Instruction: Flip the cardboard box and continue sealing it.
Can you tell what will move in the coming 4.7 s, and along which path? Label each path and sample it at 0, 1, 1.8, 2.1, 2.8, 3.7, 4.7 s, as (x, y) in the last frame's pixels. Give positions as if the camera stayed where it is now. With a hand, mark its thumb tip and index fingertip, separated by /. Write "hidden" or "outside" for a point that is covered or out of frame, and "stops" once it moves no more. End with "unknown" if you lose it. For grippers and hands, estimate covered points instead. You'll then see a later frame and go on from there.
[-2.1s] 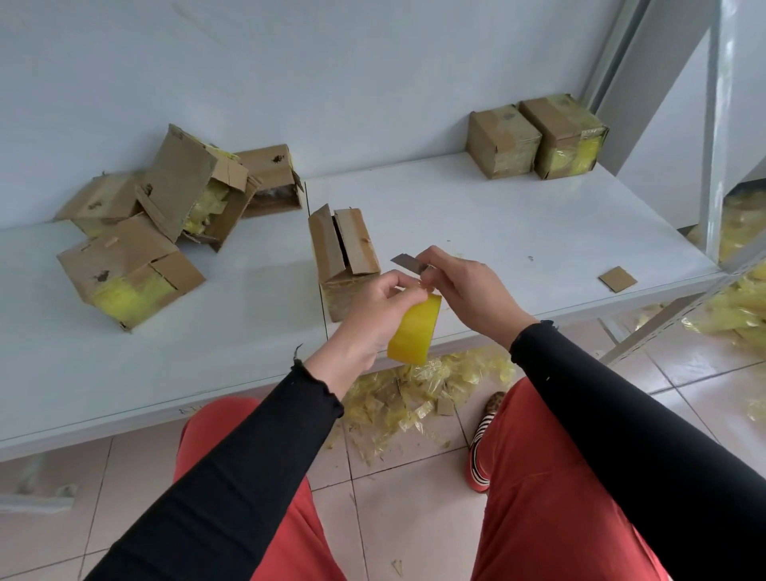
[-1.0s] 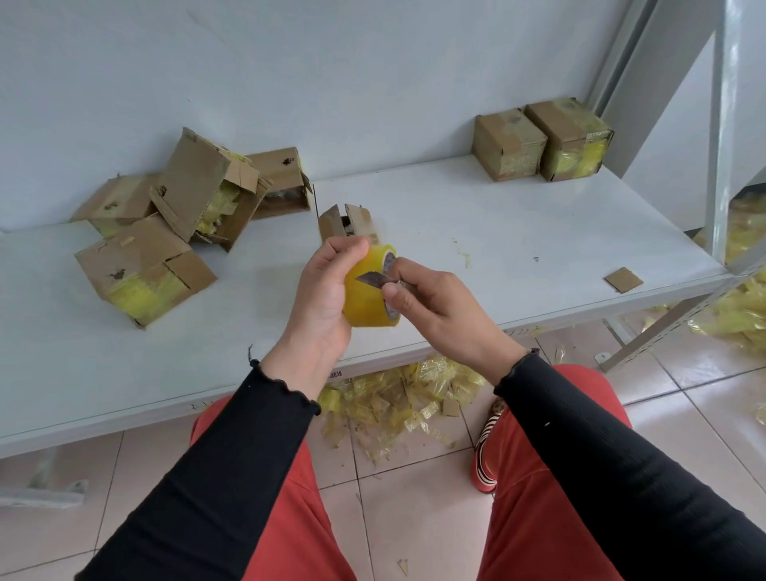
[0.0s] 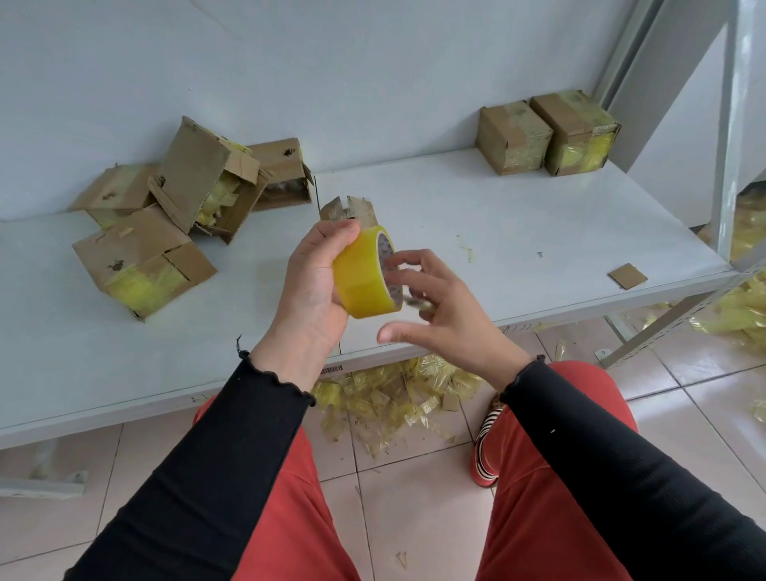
yellow tape roll: (366, 273) (384, 310) (377, 291) (376, 293) (374, 297) (378, 329) (356, 197)
yellow-green utility knife: (419, 303) (422, 286) (411, 284) (407, 287) (404, 300) (400, 308) (401, 187)
small cardboard box: (348, 213) (348, 213) (348, 213) (348, 213) (355, 241) (359, 251) (342, 233)
left hand: (361, 230)/(355, 229) (343, 165)/(339, 171) (342, 189)/(342, 198) (346, 205)/(341, 211) (341, 207)/(348, 209) (382, 203)/(343, 223) (355, 259)/(324, 195)
right hand: (375, 332)/(377, 298) (397, 289)/(377, 304) (389, 285)/(375, 288) (384, 287)/(373, 294) (382, 293)/(372, 296) (383, 306)/(379, 319) (371, 180)/(348, 204)

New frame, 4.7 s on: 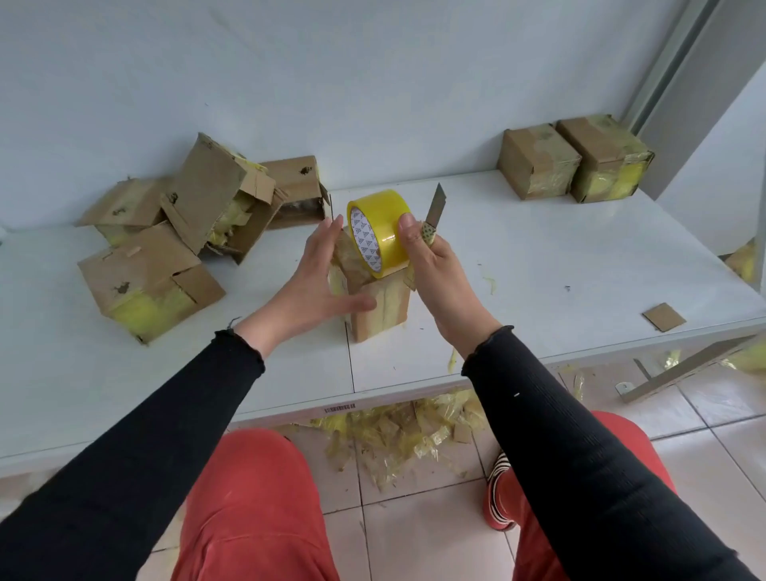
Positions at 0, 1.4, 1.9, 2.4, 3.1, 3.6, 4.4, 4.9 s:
yellow tape roll: (381, 232) (369, 244) (365, 244) (390, 330) (379, 220) (403, 338) (382, 354) (380, 355)
yellow-green utility knife: (431, 223) (408, 239) (401, 256) (414, 331) (422, 234) (427, 312) (404, 342) (419, 304)
small cardboard box: (376, 294) (364, 288) (363, 290) (366, 269) (372, 275) (378, 257) (371, 263) (371, 263)
left hand: (375, 295)/(342, 222) (333, 236)/(354, 229) (355, 302)/(366, 236) (364, 303)/(380, 248) (341, 237)/(360, 222) (347, 219)/(377, 213) (418, 212)/(402, 179) (373, 308)/(375, 310)
right hand: (399, 215)/(371, 239) (389, 243)/(392, 261) (386, 261)/(376, 264) (399, 326)/(412, 346) (401, 239)/(387, 238) (411, 311)/(419, 340) (386, 341)/(383, 362) (394, 308)/(420, 303)

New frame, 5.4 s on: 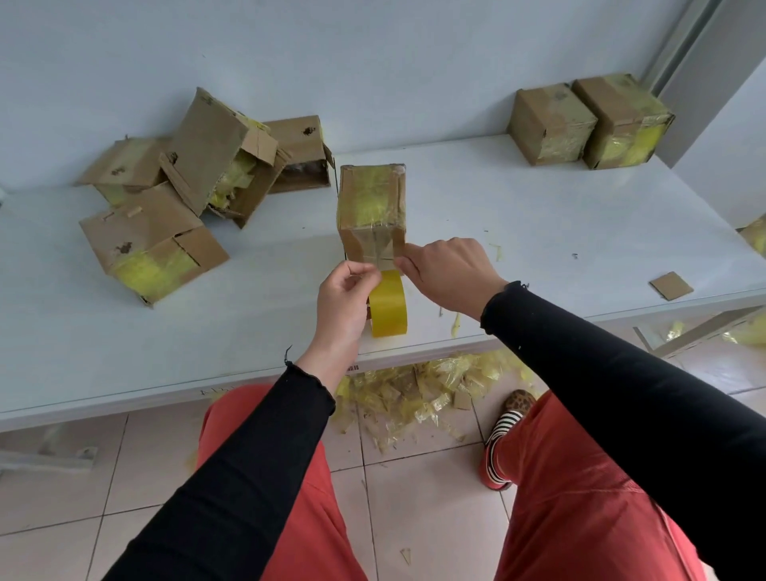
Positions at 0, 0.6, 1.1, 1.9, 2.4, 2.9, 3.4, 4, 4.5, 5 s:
yellow tape roll: (387, 304) (370, 316) (415, 307) (480, 264) (497, 274) stops
yellow-green utility knife: (401, 254) (394, 217) (458, 237) (515, 251) (540, 279) stops
small cardboard box: (372, 213) (370, 216) (377, 210) (377, 210) (377, 210) (372, 216) (374, 216) (376, 227) (386, 266) (382, 273)
left hand: (378, 269)/(379, 273) (381, 277)/(380, 284) (421, 283)/(425, 278) (500, 286)/(500, 270) (404, 240)/(412, 215) (370, 224)/(358, 189) (376, 231)/(360, 191) (357, 206)/(377, 213) (378, 321)/(352, 252) (379, 257)/(371, 223)
right hand: (400, 253)/(411, 256) (416, 232)/(391, 199) (465, 239)/(463, 247) (523, 254)/(519, 257) (441, 214)/(439, 192) (380, 226)/(381, 192) (405, 224)/(386, 183) (387, 197)/(413, 202) (412, 277)/(407, 243) (393, 274)/(399, 240)

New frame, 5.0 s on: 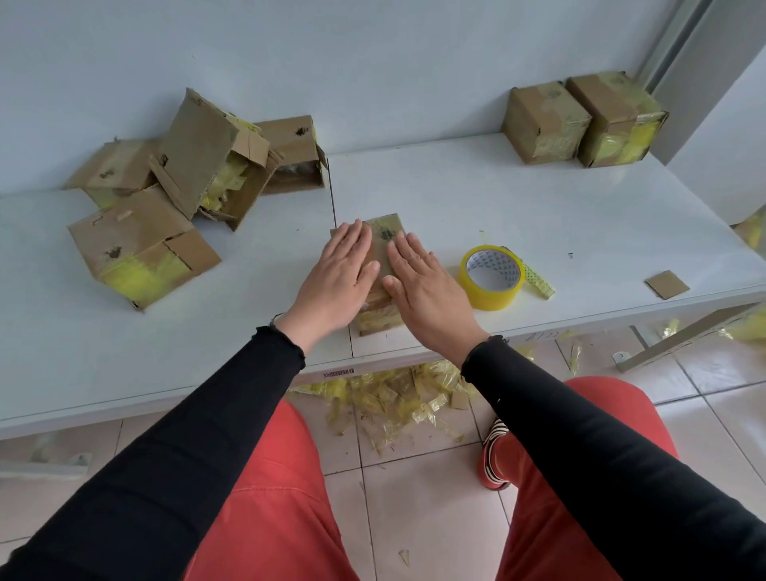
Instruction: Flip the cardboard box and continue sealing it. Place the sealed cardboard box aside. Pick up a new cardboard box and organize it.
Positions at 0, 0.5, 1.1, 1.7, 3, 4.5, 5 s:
small cardboard box: (376, 276) (380, 269) (407, 199) (493, 131) stops
larger cardboard box with a hole: (213, 158) (213, 158) (213, 158) (213, 158) (213, 158) (328, 240) (355, 244)
left hand: (373, 259)/(365, 224) (365, 248)/(355, 247) (386, 191)/(375, 181) (479, 144)/(481, 134) (318, 198)/(321, 186) (298, 203)/(315, 175) (302, 224)/(273, 233)
right hand: (388, 276)/(393, 242) (410, 270)/(404, 251) (434, 220)/(435, 212) (524, 135)/(530, 139) (381, 180)/(374, 171) (347, 272)/(353, 245) (403, 211)/(422, 197)

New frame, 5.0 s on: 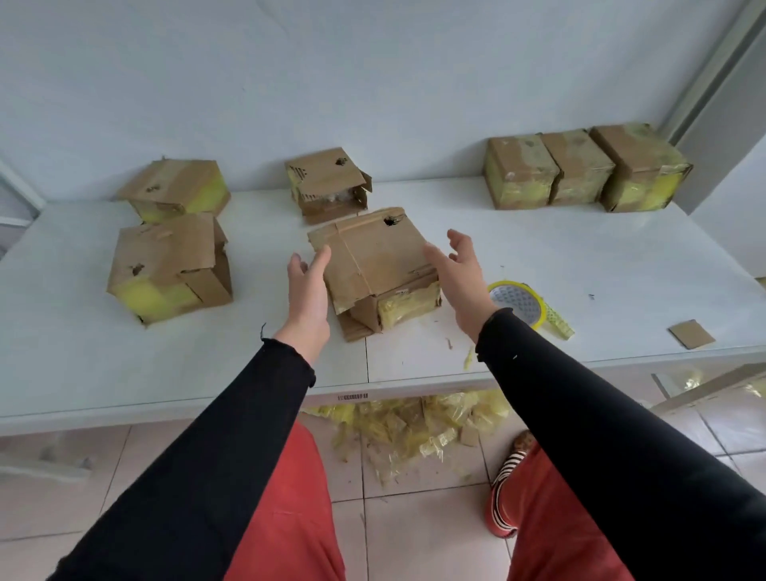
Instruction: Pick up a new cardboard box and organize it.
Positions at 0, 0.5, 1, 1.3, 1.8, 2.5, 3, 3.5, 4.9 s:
larger cardboard box with a hole: (378, 271) (408, 264) (410, 266) (404, 267) (405, 272) (411, 274) (410, 273) (411, 271) (422, 276)
left hand: (330, 248)/(300, 254) (379, 246)/(361, 232) (367, 248)/(366, 243) (362, 253)/(369, 247) (366, 249)/(351, 232) (384, 243)/(384, 213) (385, 241)/(392, 202) (382, 242)/(407, 224) (415, 232)/(388, 244)
right hand: (428, 243)/(446, 230) (441, 267)/(448, 243) (436, 260)/(440, 250) (434, 262)/(438, 251) (430, 270)/(435, 255) (423, 221)/(433, 243) (422, 223)/(422, 220) (425, 234)/(417, 221) (416, 244)/(413, 242)

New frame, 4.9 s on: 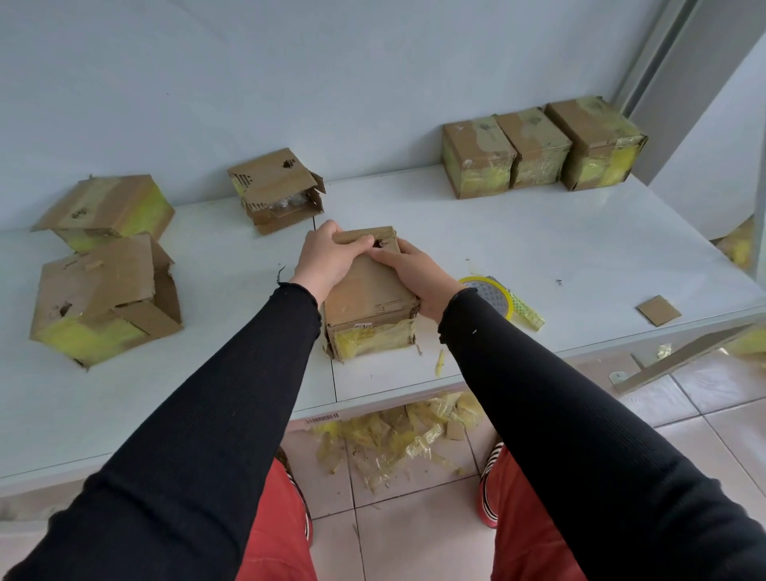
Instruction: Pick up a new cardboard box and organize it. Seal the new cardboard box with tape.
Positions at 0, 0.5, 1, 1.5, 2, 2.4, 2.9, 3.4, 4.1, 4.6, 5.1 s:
yellow tape roll: (486, 300) (486, 300) (486, 300) (477, 304) (478, 338) (431, 323) (385, 305) (409, 381) (407, 380) (403, 385) (403, 377)
yellow-green utility knife: (525, 311) (525, 311) (525, 311) (502, 298) (474, 282) (511, 271) (440, 320) (439, 352) (432, 345) (426, 351) (423, 344)
larger cardboard box with a hole: (369, 294) (358, 299) (361, 304) (366, 314) (366, 314) (366, 314) (366, 314) (366, 314) (366, 314) (375, 299) (398, 315)
left hand: (372, 234)/(345, 249) (333, 268)/(330, 275) (335, 264)/(339, 267) (503, 321)/(499, 274) (507, 307)/(495, 301) (453, 290)/(456, 281) (383, 229)/(377, 235) (371, 193)/(363, 196) (377, 219)/(372, 222) (350, 222)/(339, 211) (405, 268)/(389, 229)
right hand: (372, 249)/(370, 246) (377, 263)/(383, 264) (375, 276)/(377, 259) (511, 310)/(504, 307) (482, 278)/(478, 288) (481, 262)/(505, 301) (409, 309)/(421, 343) (416, 342)/(424, 376) (412, 336)/(429, 369) (406, 344)/(421, 373) (403, 337)/(421, 367)

